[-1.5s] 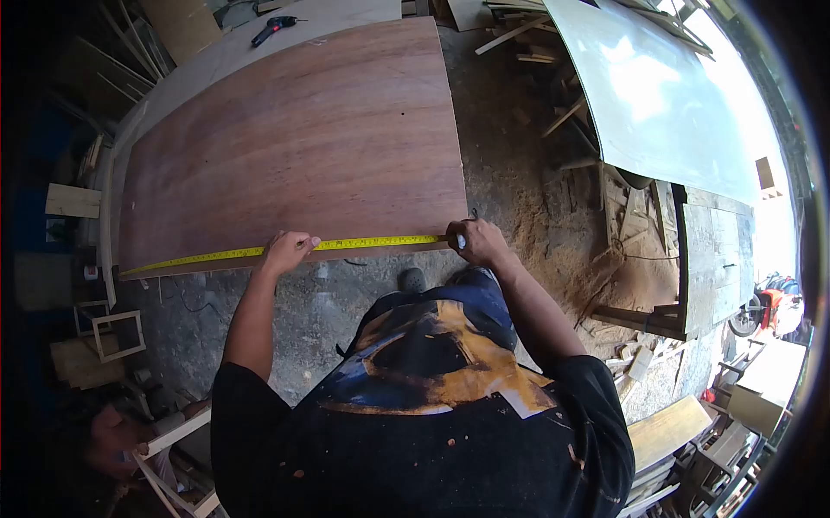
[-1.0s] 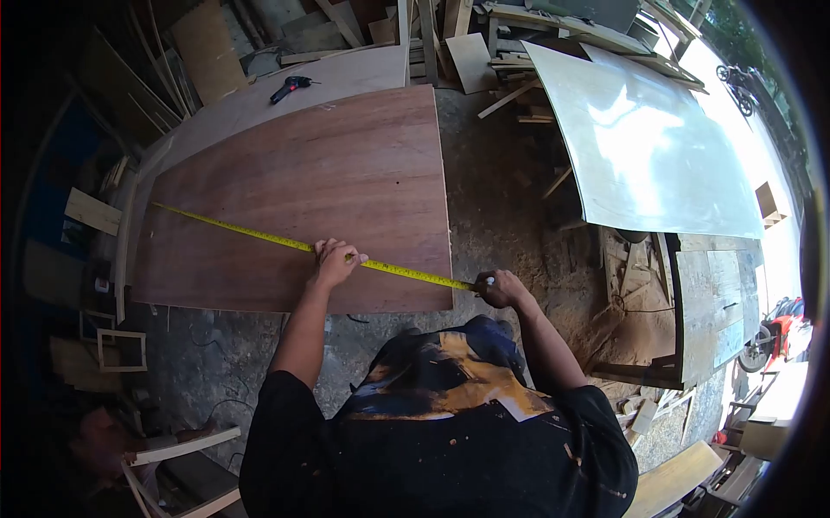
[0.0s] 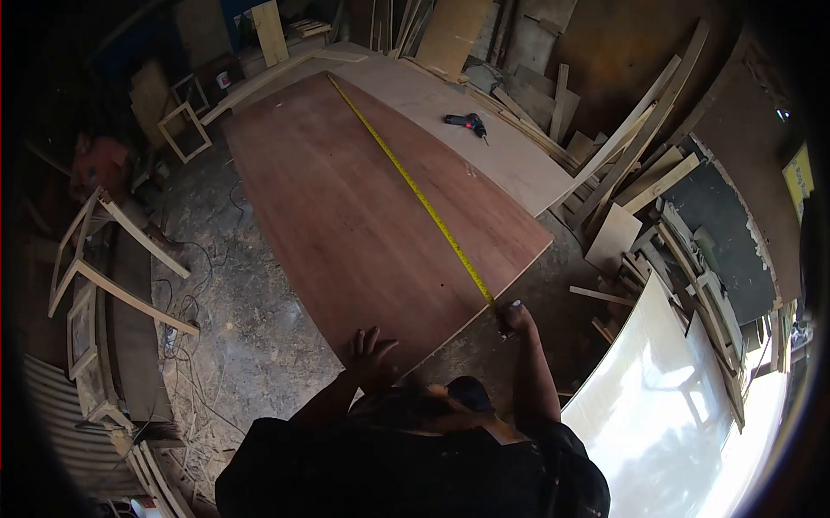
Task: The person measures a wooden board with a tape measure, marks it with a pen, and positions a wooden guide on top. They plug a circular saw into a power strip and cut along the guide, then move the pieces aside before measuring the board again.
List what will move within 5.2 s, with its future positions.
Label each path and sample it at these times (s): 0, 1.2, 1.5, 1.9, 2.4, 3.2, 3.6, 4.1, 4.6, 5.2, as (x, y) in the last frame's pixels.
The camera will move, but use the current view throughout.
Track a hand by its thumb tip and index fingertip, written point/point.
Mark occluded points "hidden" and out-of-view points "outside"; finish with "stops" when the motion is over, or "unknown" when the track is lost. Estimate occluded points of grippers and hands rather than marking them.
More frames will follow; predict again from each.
yellow tape measure: (503, 315) (567, 246) (569, 242) (567, 243) (561, 231) stops
white pen: (515, 306) (570, 238) (570, 238) (566, 246) (573, 231) (561, 237) (558, 237) (558, 237) (558, 236) (572, 234)
left hand: (397, 370)/(393, 342) (492, 239)/(491, 232) (523, 213)/(524, 203) (533, 217)/(537, 211) stops
right hand: (496, 314)/(500, 313) (564, 239)/(563, 242) (569, 237)/(567, 239) (564, 244)/(563, 245) (568, 223)/(570, 221) (557, 232)/(562, 234) (554, 233)/(560, 234) (554, 233)/(560, 233) (554, 231)/(560, 232) (568, 224)/(570, 227)

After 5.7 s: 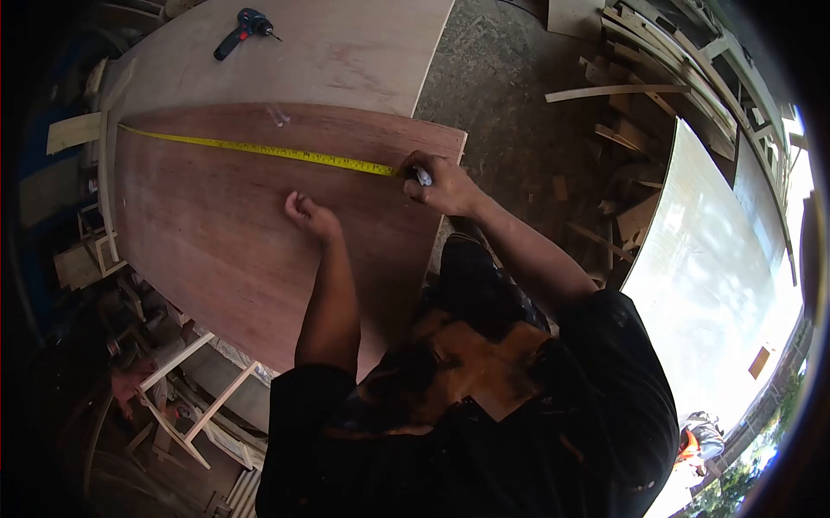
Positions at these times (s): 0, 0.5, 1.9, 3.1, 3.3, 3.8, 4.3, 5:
yellow tape measure: (407, 175) (354, 340) (304, 443) (165, 344) (141, 314) (111, 239) (114, 222) (114, 222)
white pen: (421, 175) (350, 321) (223, 486) hidden hidden hidden hidden hidden
L-shaped wooden guide: (106, 175) (106, 175) (106, 175) (106, 175) (106, 175) (106, 175) (116, 175) (116, 215)
left hand: (300, 197)/(293, 192) (327, 427)/(322, 427) (296, 439)/(299, 438) (162, 340)/(166, 338) (139, 312)/(143, 309) (111, 235)/(113, 234) (105, 239)/(104, 243) (111, 285)/(114, 287)
right hand: (410, 187)/(410, 167) (337, 326)/(341, 328) (231, 489)/(220, 481) (116, 435)/(116, 435) (91, 345)/(89, 344) (121, 274)/(120, 268) (112, 252)/(112, 247) (99, 221)/(105, 217)

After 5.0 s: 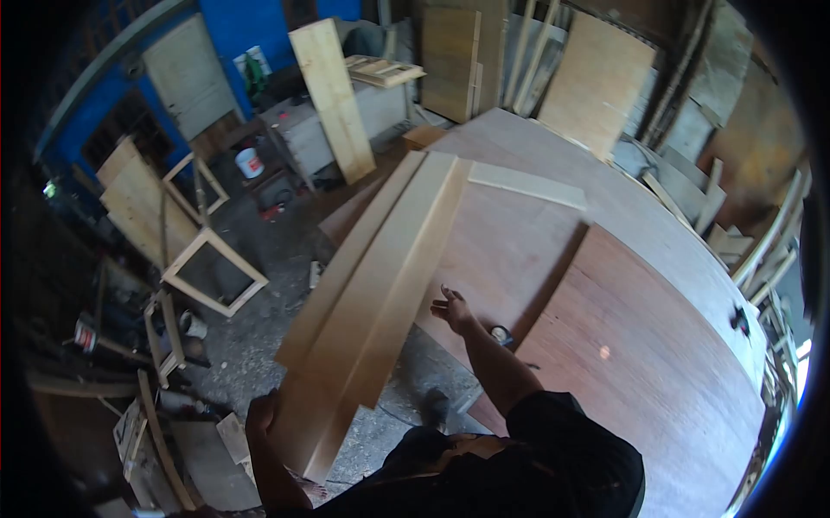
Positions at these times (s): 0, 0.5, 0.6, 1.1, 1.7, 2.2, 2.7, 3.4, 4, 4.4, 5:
L-shaped wooden guide: (373, 285) (358, 284) (385, 270) (597, 348) (653, 439) (670, 462) (659, 505) (722, 502) hidden hidden (716, 507)
left hand: (281, 395)/(273, 398) (241, 415)/(248, 427) (245, 397)/(252, 412) (429, 294)/(413, 298) (616, 423)/(633, 410) (622, 446)/(635, 424) (669, 452)/(674, 453) (666, 509)/(668, 498) outside outside unknown
right hand: (444, 285)/(441, 291) (404, 289)/(401, 279) (428, 286)/(425, 278) (609, 396)/(614, 389) (634, 468)/(633, 464) outside outside outside outside outside unknown

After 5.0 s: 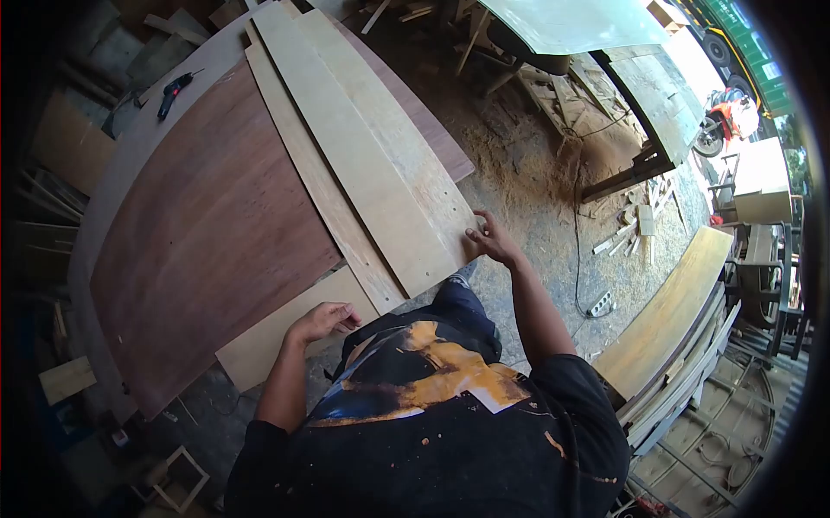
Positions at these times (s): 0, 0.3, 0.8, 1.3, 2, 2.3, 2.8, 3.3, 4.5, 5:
L-shaped wooden guide: (363, 162) (373, 171) (380, 163) (380, 163) (379, 162) (379, 162) (375, 150) (370, 133) (380, 159) (380, 158)
left hand: (348, 307)/(356, 321) (359, 312)/(372, 315) (360, 294)/(363, 292) (366, 295)/(367, 294) stops
right hand: (469, 235)/(476, 216) (469, 226)/(467, 208) (474, 194)/(479, 172) (479, 192)/(477, 167) stops

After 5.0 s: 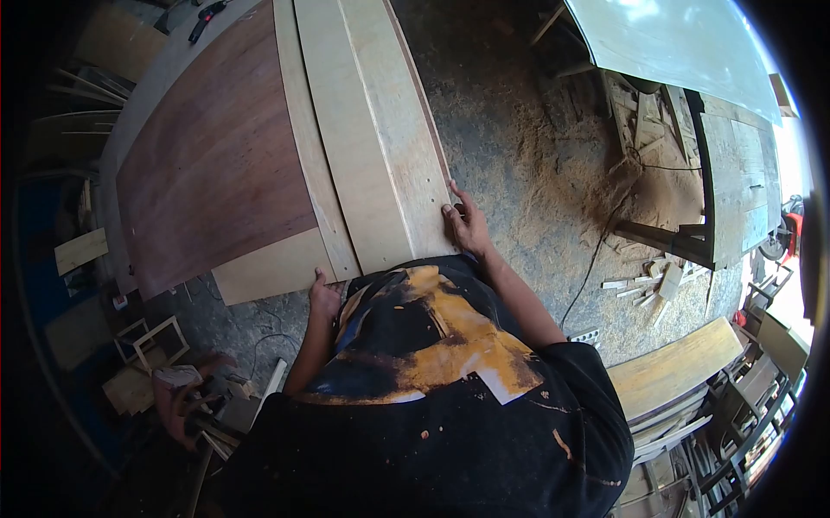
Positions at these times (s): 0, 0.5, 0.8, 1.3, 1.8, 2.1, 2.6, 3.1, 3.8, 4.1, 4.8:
L-shaped wooden guide: (361, 142) (361, 141) (356, 131) (354, 108) (348, 113) (335, 120) (335, 120) (335, 120) hidden hidden hidden
right hand: (447, 208)/(454, 183) (448, 208)/(456, 182) (447, 205)/(456, 179) (448, 206)/(456, 179) (448, 202)/(460, 181) (392, 197)/(397, 178) (212, 311)/(210, 301) (121, 378)/(122, 374) (122, 399)/(120, 400) (130, 379)/(129, 379) (117, 325)/(116, 322)

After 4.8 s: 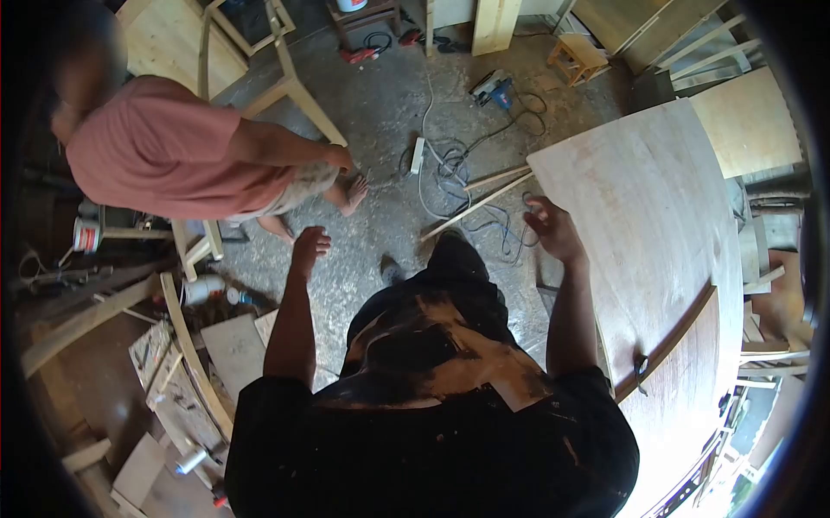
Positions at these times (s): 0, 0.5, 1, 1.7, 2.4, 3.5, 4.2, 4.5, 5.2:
white power strip: (418, 155) (418, 155) (418, 155) (418, 155) (411, 172) (366, 152) (352, 204) (355, 191) (352, 184)
white cable with plug: (427, 119) (427, 119) (427, 119) (427, 119) (423, 134) (428, 67) (403, 40) (395, 67) (417, 97)
left hand: (318, 230)/(324, 230) (382, 177)/(382, 184) (395, 113)/(396, 120) (424, 167)/(424, 170) (416, 130)/(412, 139) (382, 120)/(371, 119) (352, 163)/(342, 168) (359, 148)/(354, 155) (359, 161)/(355, 172)
right hand: (526, 221)/(528, 205) (537, 130)/(540, 124) (477, 93)/(478, 90) (426, 165)/(429, 163) (419, 137)/(421, 142) (433, 81)/(422, 91) outside (398, 53)/(400, 49) (499, 87)/(498, 84)

